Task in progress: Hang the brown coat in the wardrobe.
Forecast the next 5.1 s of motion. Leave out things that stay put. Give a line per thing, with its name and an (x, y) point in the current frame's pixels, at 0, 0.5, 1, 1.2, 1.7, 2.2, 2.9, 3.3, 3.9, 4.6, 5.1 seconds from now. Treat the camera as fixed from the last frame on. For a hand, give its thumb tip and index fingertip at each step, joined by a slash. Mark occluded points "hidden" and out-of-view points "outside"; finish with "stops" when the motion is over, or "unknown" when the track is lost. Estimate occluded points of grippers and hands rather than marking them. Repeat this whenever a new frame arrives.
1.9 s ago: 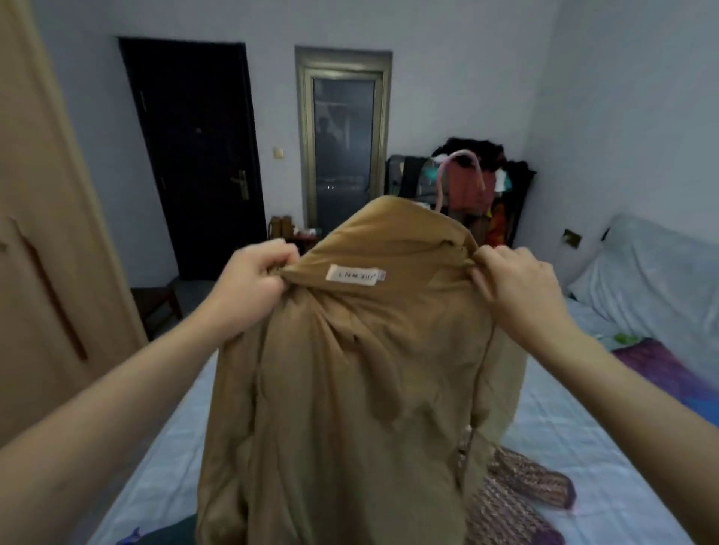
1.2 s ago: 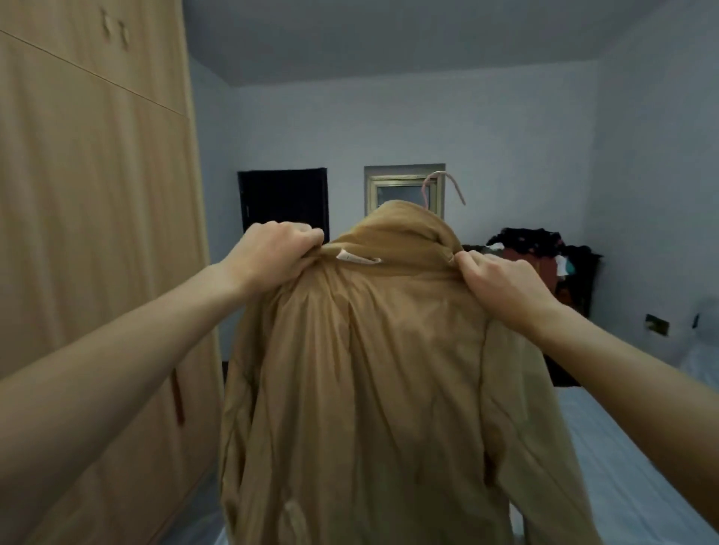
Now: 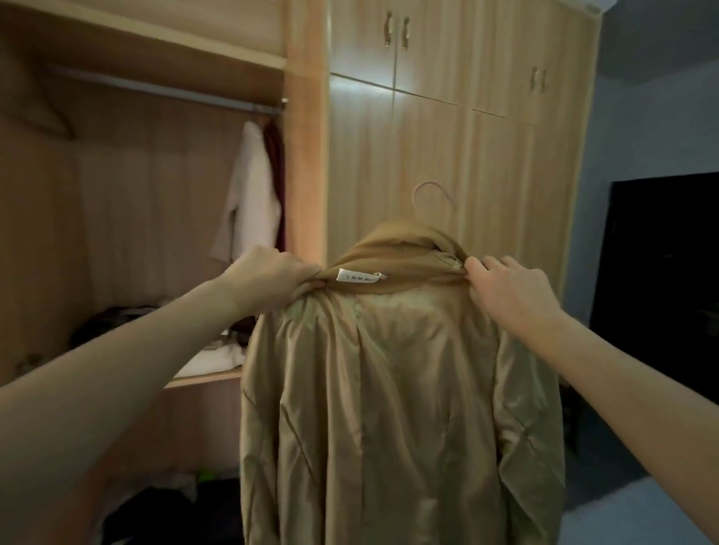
brown coat on pink hanger: (399, 410) (93, 398) outside (7, 350) (121, 290) (155, 267) (222, 227) (238, 218) (257, 203) (268, 191) (274, 199)
left hand: (330, 282)/(324, 275) (33, 265)/(42, 262) outside outside (98, 239)/(100, 249) (160, 208)/(158, 210) (225, 151)/(227, 156) (218, 137)/(227, 156) (235, 171)/(225, 159) (240, 158)/(245, 155) (242, 170)/(250, 162)
right hand: (474, 278)/(473, 268) (236, 254)/(240, 250) (138, 252)/(146, 251) (145, 246)/(155, 247) (175, 220)/(184, 217) (178, 202)/(177, 204) (216, 164)/(223, 164) (230, 147)/(236, 145) (248, 136)/(256, 137) (244, 123)/(249, 128) (253, 133)/(259, 133)

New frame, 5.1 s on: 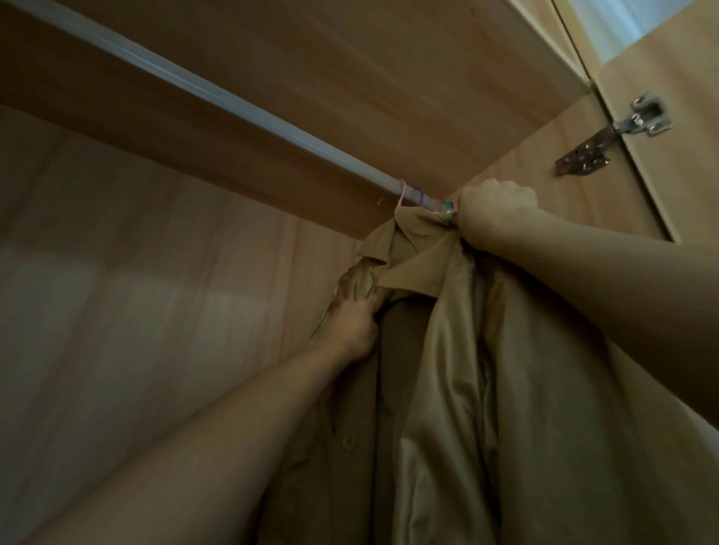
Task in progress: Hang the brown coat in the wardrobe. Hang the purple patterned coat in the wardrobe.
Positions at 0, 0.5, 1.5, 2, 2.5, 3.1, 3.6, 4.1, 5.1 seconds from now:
brown coat on pink hanger: (449, 416) (450, 475) outside outside outside outside outside hidden hidden
left hand: (363, 321)/(381, 303) (413, 431)/(405, 374) outside unknown
right hand: (465, 210)/(473, 218) (416, 304)/(427, 259) outside unknown

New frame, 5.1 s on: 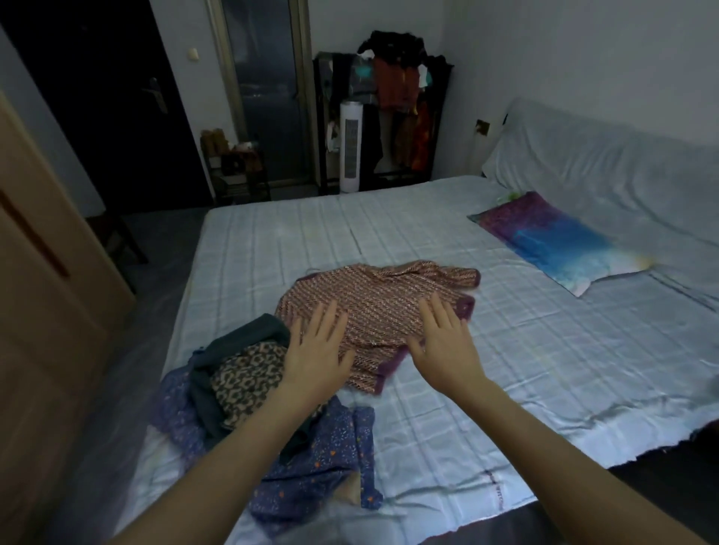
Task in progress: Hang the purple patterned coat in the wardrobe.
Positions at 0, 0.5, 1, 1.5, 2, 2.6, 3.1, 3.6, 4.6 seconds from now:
purple patterned tweed coat on hanger: (376, 309) (376, 309) (376, 309) (376, 309) (366, 321) (368, 321) (386, 323) (391, 276) (404, 230)
left hand: (355, 349)/(342, 314) (350, 303)/(338, 281) (342, 319)/(332, 312) (303, 298)/(298, 293) (304, 301)/(297, 293) (315, 302)/(310, 297) (347, 301)/(344, 300) (362, 232)/(353, 238) (389, 153)/(383, 166)
right hand: (410, 335)/(423, 297) (388, 297)/(393, 277) (376, 306)/(377, 291) (353, 311)/(355, 300) (354, 311)/(355, 298) (354, 311)/(355, 298) (358, 303)/(357, 300) (392, 227)/(386, 222) (405, 141)/(413, 122)

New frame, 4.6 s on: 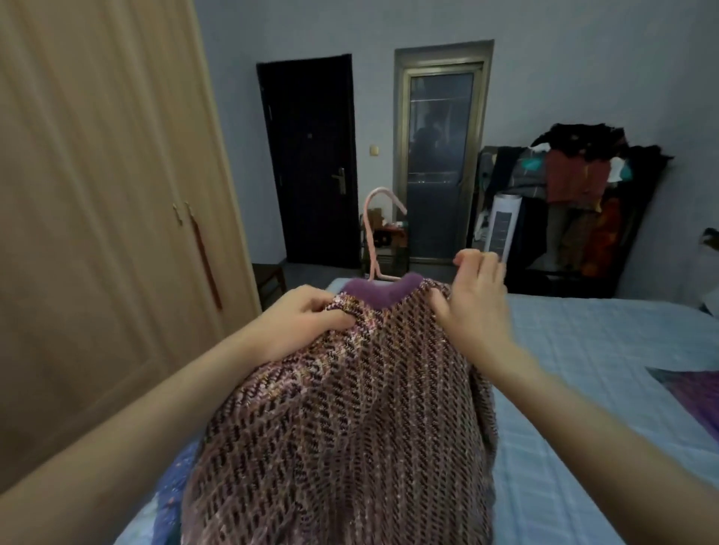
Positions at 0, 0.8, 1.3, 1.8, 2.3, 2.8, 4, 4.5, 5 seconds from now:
purple patterned tweed coat on hanger: (359, 433) (134, 474) outside hidden hidden hidden hidden outside outside
left hand: (358, 319)/(358, 330) (162, 316)/(167, 295) outside unknown
right hand: (433, 292)/(450, 270) (116, 290)/(123, 290) outside unknown

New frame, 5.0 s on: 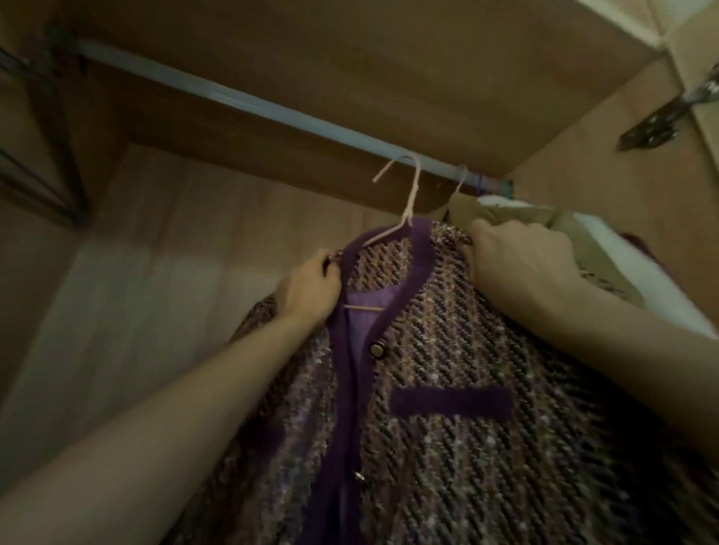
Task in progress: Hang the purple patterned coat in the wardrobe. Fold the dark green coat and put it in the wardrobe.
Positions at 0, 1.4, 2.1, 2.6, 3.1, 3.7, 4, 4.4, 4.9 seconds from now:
purple patterned tweed coat on hanger: (410, 421) (432, 392) (451, 444) (451, 444) (451, 444) (451, 444) (451, 444) hidden hidden
left hand: (333, 260)/(333, 258) (384, 366)/(383, 341) outside unknown
right hand: (466, 231)/(480, 239) (447, 231)/(464, 205) outside unknown

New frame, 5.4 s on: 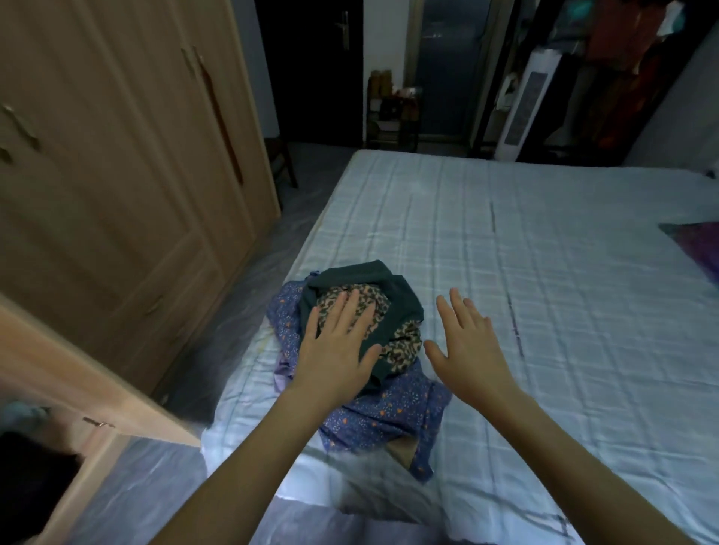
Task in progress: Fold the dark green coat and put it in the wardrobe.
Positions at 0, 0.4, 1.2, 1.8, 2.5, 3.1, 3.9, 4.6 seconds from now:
dark green coat with leopard-print panels: (362, 315) (362, 315) (360, 317) (377, 284) (510, 279) (488, 280) (469, 323) (507, 259)
left hand: (379, 342)/(372, 298) (368, 306)/(362, 283) (370, 336)/(374, 329) (384, 284)/(401, 283) (476, 156)/(496, 155) (435, 182)/(428, 182) (408, 300)/(406, 303) (476, 212)/(468, 202)
right hand: (426, 337)/(443, 294) (407, 313)/(418, 285) (398, 329)/(390, 303) (424, 296)/(427, 293) (549, 263)/(567, 261) (594, 282)/(597, 282) (521, 307)/(512, 311) (628, 212)/(615, 208)

